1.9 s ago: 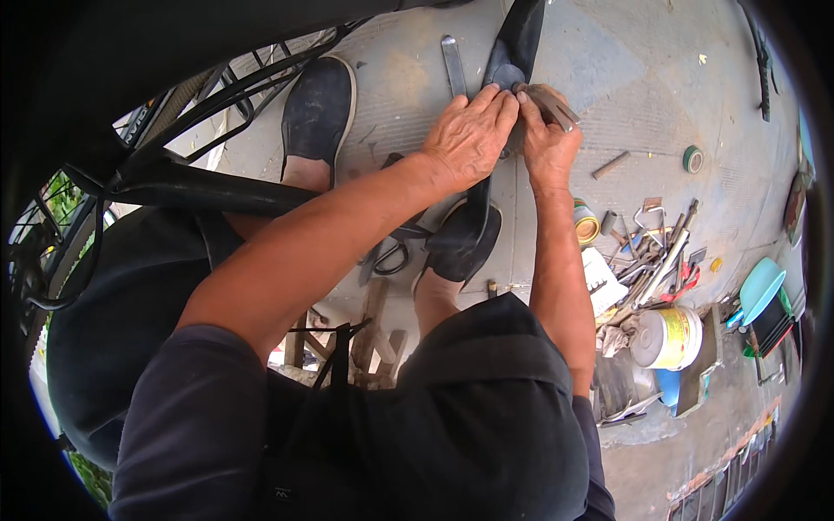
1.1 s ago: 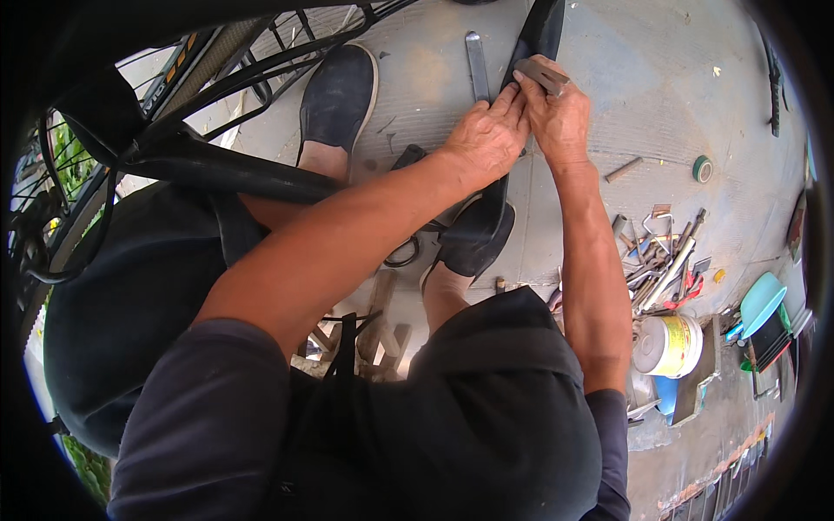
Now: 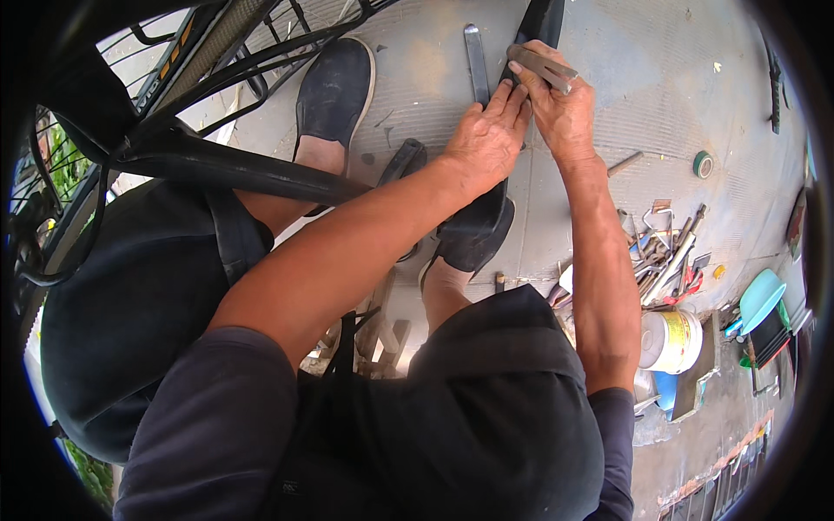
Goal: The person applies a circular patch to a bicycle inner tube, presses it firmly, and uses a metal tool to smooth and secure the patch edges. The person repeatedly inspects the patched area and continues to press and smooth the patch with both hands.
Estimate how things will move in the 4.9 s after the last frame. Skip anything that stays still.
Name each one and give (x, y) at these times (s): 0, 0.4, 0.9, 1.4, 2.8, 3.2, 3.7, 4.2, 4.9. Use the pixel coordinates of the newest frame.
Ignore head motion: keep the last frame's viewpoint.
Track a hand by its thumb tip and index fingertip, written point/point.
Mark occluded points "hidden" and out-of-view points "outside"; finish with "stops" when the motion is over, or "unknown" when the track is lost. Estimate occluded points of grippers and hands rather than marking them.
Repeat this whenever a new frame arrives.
black bicycle inner tube with patch: (528, 39) (525, 69) (519, 67) (524, 72) (529, 64) (527, 73) (529, 73) (523, 65) (523, 69)
metal claw hammer: (542, 68) (582, 78) (552, 71) (563, 82) (532, 96) (556, 108) (579, 110) (558, 76) (566, 76)
left hand: (505, 136)/(521, 103) (504, 133)/(521, 101) (503, 131)/(521, 100) (503, 131)/(520, 100) (477, 69)/(510, 67) (476, 69)/(511, 69) (484, 86)/(523, 77) (483, 94)/(521, 80) (506, 131)/(524, 103)
right hand: (516, 67)/(520, 56) (549, 68)/(553, 60) (530, 63)/(536, 59) (536, 74)/(542, 78) (516, 87)/(522, 85) (535, 93)/(539, 91) (558, 92)/(559, 90) (540, 66)/(541, 66) (539, 64)/(547, 65)

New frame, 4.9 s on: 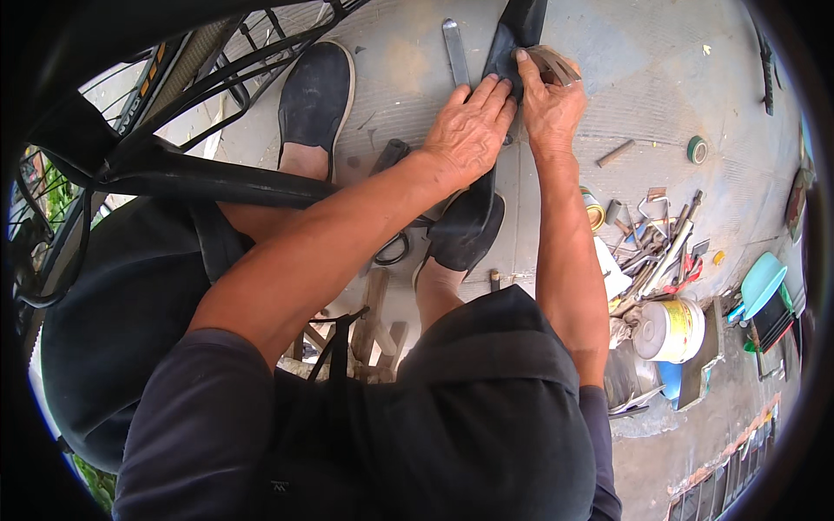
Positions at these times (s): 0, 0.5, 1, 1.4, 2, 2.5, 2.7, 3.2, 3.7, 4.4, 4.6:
black bicycle inner tube with patch: (506, 63) (507, 44) (509, 36) (505, 61) (510, 62) (491, 58) (490, 76) (583, 388) outside outside outside
metal claw hammer: (550, 66) (520, 66) (515, 59) (576, 107) (579, 103) (579, 103) (579, 103) hidden hidden hidden hidden
left hand: (492, 126)/(509, 97) (495, 128)/(503, 102) (490, 129)/(504, 103) (475, 80)/(477, 61) (496, 69)/(483, 66) (466, 53)/(458, 61) (478, 29)/(482, 56) (649, 335)/(634, 242) unknown
right hand: (522, 56)/(531, 56) (502, 68)/(506, 63) (504, 64)/(507, 60) (567, 92)/(557, 101) (533, 90)/(538, 94) (495, 82)/(501, 86) (509, 101)/(510, 85) (651, 477)/(619, 412) unknown

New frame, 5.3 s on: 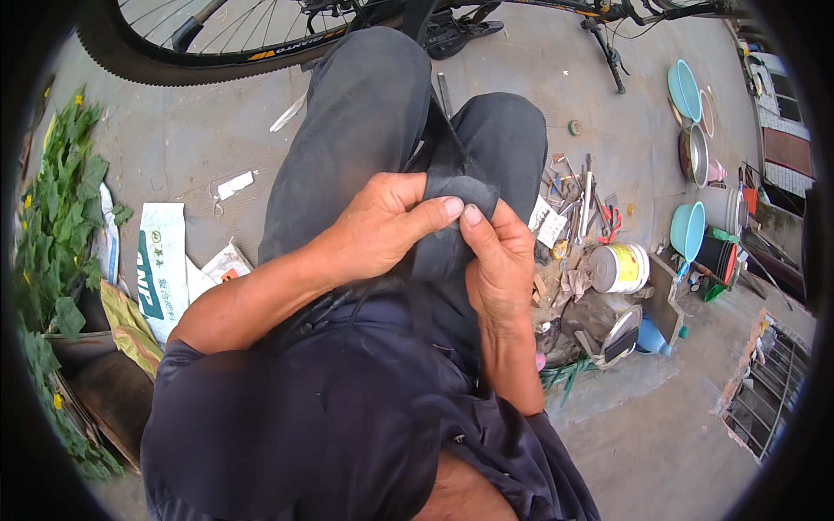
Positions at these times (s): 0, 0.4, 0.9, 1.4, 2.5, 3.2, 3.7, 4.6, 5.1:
black bicycle inner tube with patch: (461, 193) (456, 219) (444, 225) (447, 232) (457, 241) (455, 237) (441, 217) (437, 157) (431, 205)
left hand: (462, 207)/(480, 204) (449, 247)/(457, 218) (429, 261)/(440, 229) (429, 261)/(439, 241) (434, 275)/(442, 262) (431, 267)/(439, 249) (431, 235)/(434, 231) (425, 138)/(423, 159) (435, 185)/(442, 206)
right hand: (472, 211)/(453, 190) (472, 228)/(463, 210) (446, 259)/(454, 231) (441, 270)/(453, 243) (447, 282)/(459, 255) (440, 273)/(453, 248) (437, 255)/(431, 221) (421, 178)/(432, 205) (469, 179)/(436, 193)

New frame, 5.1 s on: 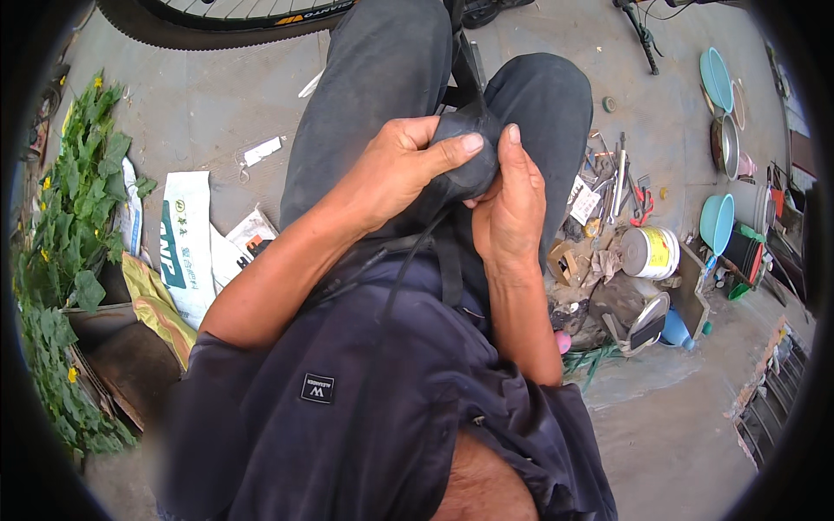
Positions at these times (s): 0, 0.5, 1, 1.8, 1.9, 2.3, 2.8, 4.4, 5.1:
black bicycle inner tube with patch: (469, 154) (466, 156) (496, 134) (483, 129) (485, 133) (487, 138) (481, 123) (451, 106) (476, 114)
left hand: (474, 131)/(481, 157) (477, 111)/(476, 155) (501, 77)/(510, 117) (486, 148)/(507, 132) (489, 150)/(510, 130) (489, 166)/(516, 139) (487, 148)/(509, 119) (461, 39)/(486, 85) (461, 90)/(470, 129)
right hand: (510, 128)/(474, 142) (496, 113)/(471, 123) (536, 84)/(511, 94) (535, 114)/(498, 128) (530, 126)/(501, 132) (506, 161)/(505, 141) (491, 151)/(495, 135) (427, 175)/(418, 156) (497, 148)/(461, 137)

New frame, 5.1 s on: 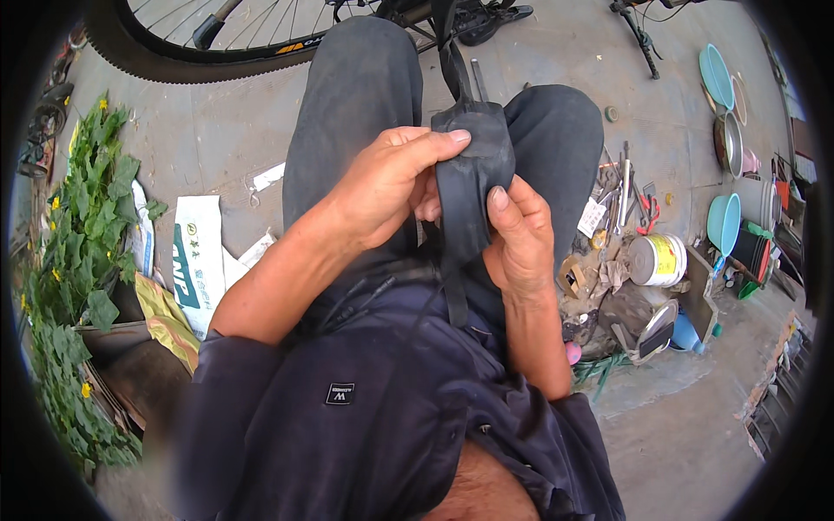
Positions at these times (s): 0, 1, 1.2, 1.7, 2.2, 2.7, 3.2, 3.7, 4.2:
black bicycle inner tube with patch: (476, 154) (487, 154) (488, 157) (487, 167) (468, 173) (483, 178) (491, 212) (498, 204) (504, 208)
left hand: (460, 130)/(470, 168) (483, 189)/(455, 209) (479, 190)/(457, 209) (458, 195)/(462, 211) (475, 181)/(473, 207) (493, 188)/(506, 208) (486, 252)/(496, 228) (480, 247)/(486, 215) (495, 258)/(482, 244)
right hand: (496, 188)/(461, 176) (510, 172)/(488, 163) (501, 177)/(490, 164) (491, 196)/(481, 171) (480, 218)/(460, 199) (518, 197)/(480, 181) (528, 201)/(487, 183) (538, 202)/(501, 186) (540, 210)/(509, 184)

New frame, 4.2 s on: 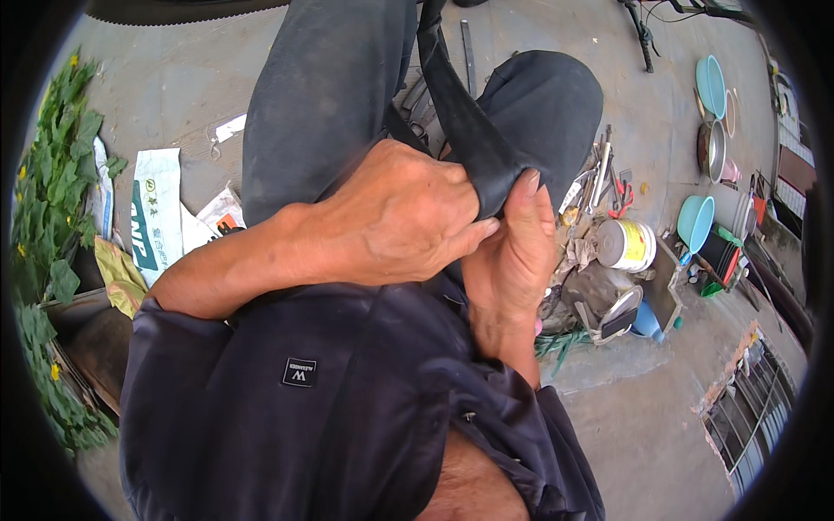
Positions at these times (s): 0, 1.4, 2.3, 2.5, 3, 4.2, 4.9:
black bicycle inner tube with patch: (495, 172) (459, 169) (456, 173) (459, 181) (490, 182) (484, 154) (473, 155)
left hand: (478, 225)/(466, 209) (425, 205)/(444, 169) (480, 138)/(467, 182) (485, 151)/(494, 175) (506, 118)/(502, 171) (500, 163)/(509, 169) (474, 180)/(479, 172)
right hand: (535, 179)/(503, 147) (447, 204)/(455, 181) (489, 154)/(459, 130) (498, 164)/(463, 136) (551, 136)/(515, 133) (529, 133)/(490, 127) (500, 176)/(470, 150)

